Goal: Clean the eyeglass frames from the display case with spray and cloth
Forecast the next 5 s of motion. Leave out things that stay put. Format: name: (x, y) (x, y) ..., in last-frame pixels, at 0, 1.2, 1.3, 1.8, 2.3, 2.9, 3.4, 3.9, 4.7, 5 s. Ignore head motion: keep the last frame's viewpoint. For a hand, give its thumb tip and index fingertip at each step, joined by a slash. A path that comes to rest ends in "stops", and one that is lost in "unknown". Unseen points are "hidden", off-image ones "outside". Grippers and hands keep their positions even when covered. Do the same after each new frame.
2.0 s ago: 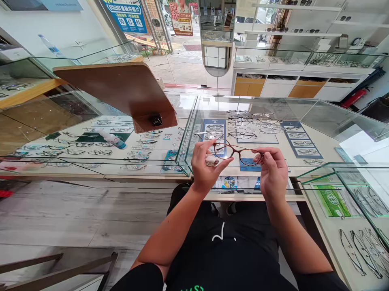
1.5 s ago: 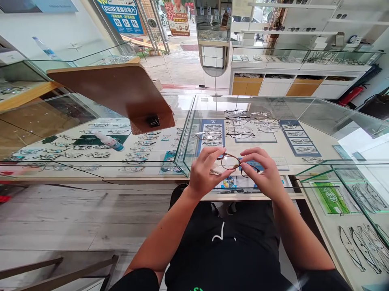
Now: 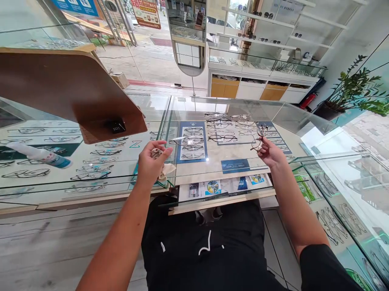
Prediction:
dark-rimmed eyeglasses: (260, 142) (250, 137) stops
thin metal-rimmed eyeglasses: hidden hidden hidden (258, 125) (242, 135) (228, 154) (216, 153) (206, 151) (210, 150) (221, 135)
beige cleaning cloth: (157, 155) (156, 156) (156, 156) (156, 156) (159, 163) (163, 171) (177, 170) (185, 166) (185, 164) (184, 163)
right hand: (261, 135)/(262, 140) (267, 120)/(268, 121) (265, 118)/(265, 120) (263, 117)/(264, 118) (251, 125)/(248, 124) (239, 142)/(234, 143) (226, 135)/(222, 138) (212, 136)/(210, 143) (212, 143)/(214, 142) (223, 133)/(226, 133)

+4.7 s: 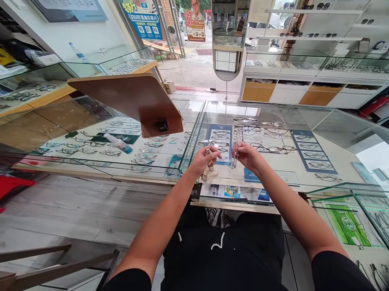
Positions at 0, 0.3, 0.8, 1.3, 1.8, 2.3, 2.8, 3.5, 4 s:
thin metal-rimmed eyeglasses: (234, 156) (248, 143) (229, 152) (226, 154) (228, 155) (232, 151) (231, 152) (232, 161) (233, 163)
beige cleaning cloth: (209, 167) (209, 165) (198, 167) (195, 174) (184, 162) (180, 151) stops
small white and blue spray bottle: (119, 143) (119, 143) (119, 143) (119, 143) (119, 143) (119, 143) (133, 142) (192, 154) (216, 152)
left hand: (219, 152)/(217, 154) (217, 148)/(213, 149) (219, 150)/(221, 155) (222, 161)/(218, 158) (196, 145)/(194, 136) (140, 145)/(111, 137) (144, 139)/(139, 139) (184, 137)/(199, 161) (225, 148)/(222, 157)
right hand: (237, 149)/(239, 148) (250, 141)/(252, 141) (232, 161)/(232, 162) (230, 163)/(229, 167) (232, 159)/(232, 163) (233, 156)/(235, 158) (232, 159)/(234, 161) (232, 162)/(235, 163) (234, 162)/(237, 162)

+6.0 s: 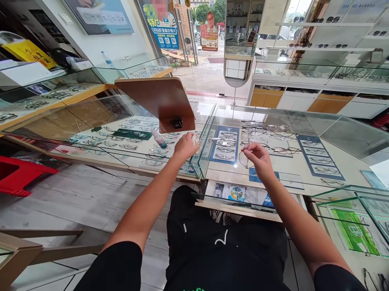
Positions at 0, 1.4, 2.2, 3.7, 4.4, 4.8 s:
beige cleaning cloth: (194, 140) (210, 152) (231, 151) (237, 146) (236, 147) (235, 149)
left hand: (198, 146)/(194, 136) (219, 147)/(216, 149) (238, 150)/(234, 149) (240, 151)/(238, 144) (240, 151)/(237, 143) (238, 143)/(235, 145)
right hand: (245, 151)/(248, 152) (243, 152)/(246, 154) (239, 158)/(241, 160) (239, 159)/(238, 161) stops

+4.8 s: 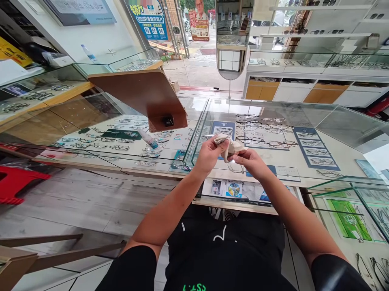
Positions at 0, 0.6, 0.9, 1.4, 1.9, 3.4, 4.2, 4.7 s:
thin metal-rimmed eyeglasses: (234, 159) (234, 159) (232, 161) (233, 161) (233, 159) (232, 161) (236, 154) (236, 151)
beige cleaning cloth: (227, 147) (229, 145) (229, 147) (230, 146) (230, 145) (229, 147) (225, 147) (235, 162)
left hand: (230, 140)/(228, 142) (229, 142)/(228, 141) (231, 147)/(228, 145) (233, 150)/(229, 146) (233, 147)/(230, 145) (231, 147)/(231, 146) (217, 137)/(222, 138) (234, 152)/(237, 159)
right hand: (232, 158)/(229, 159) (232, 158)/(229, 159) (230, 162)/(228, 163) (231, 161)/(232, 163) (230, 160)/(232, 163) (230, 162)/(232, 164) (240, 151)/(241, 155) (239, 148)/(240, 153)

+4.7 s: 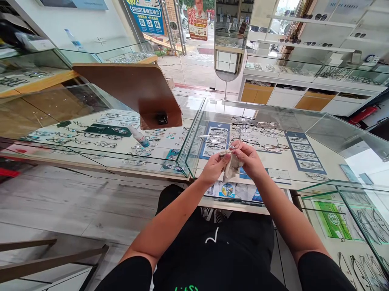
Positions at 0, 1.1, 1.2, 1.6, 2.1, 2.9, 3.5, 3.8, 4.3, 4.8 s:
beige cleaning cloth: (231, 164) (224, 158) (223, 158) (226, 163) (226, 164) (226, 162) (226, 164) (225, 166) (186, 152) (175, 142)
left hand: (231, 154)/(233, 162) (231, 154)/(227, 155) (230, 153)/(227, 155) (227, 153)/(231, 156) (228, 151)/(233, 156) (235, 158)/(233, 154) (232, 156)/(231, 155) (227, 154)/(231, 157) (189, 139)/(184, 137) (182, 145)/(173, 134)

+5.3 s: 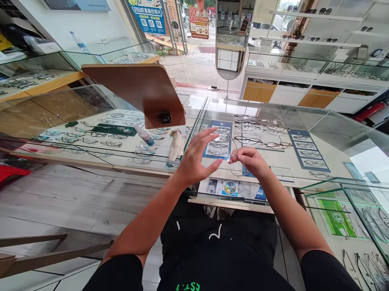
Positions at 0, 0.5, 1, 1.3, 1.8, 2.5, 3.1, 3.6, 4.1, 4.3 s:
thin metal-rimmed eyeglasses: (235, 157) (233, 159) (228, 154) (221, 145) (219, 144) (218, 144) (220, 148) (223, 151) stops
left hand: (221, 160)/(221, 136) (230, 164)/(228, 138) (228, 161)/(220, 139) (218, 151)/(203, 134) (217, 149)/(201, 134) (217, 149)/(201, 133) (218, 152)/(207, 136) (223, 156)/(214, 138) (225, 159)/(219, 140) (226, 160)/(219, 140)
right hand: (238, 157)/(236, 161) (238, 162)/(235, 167) (238, 154)/(235, 157) (240, 145)/(238, 146) (238, 144)/(236, 146) (238, 145)/(236, 145) (235, 148)/(232, 148) (230, 154)/(229, 153) (230, 157)/(229, 158) (231, 159)/(230, 160)

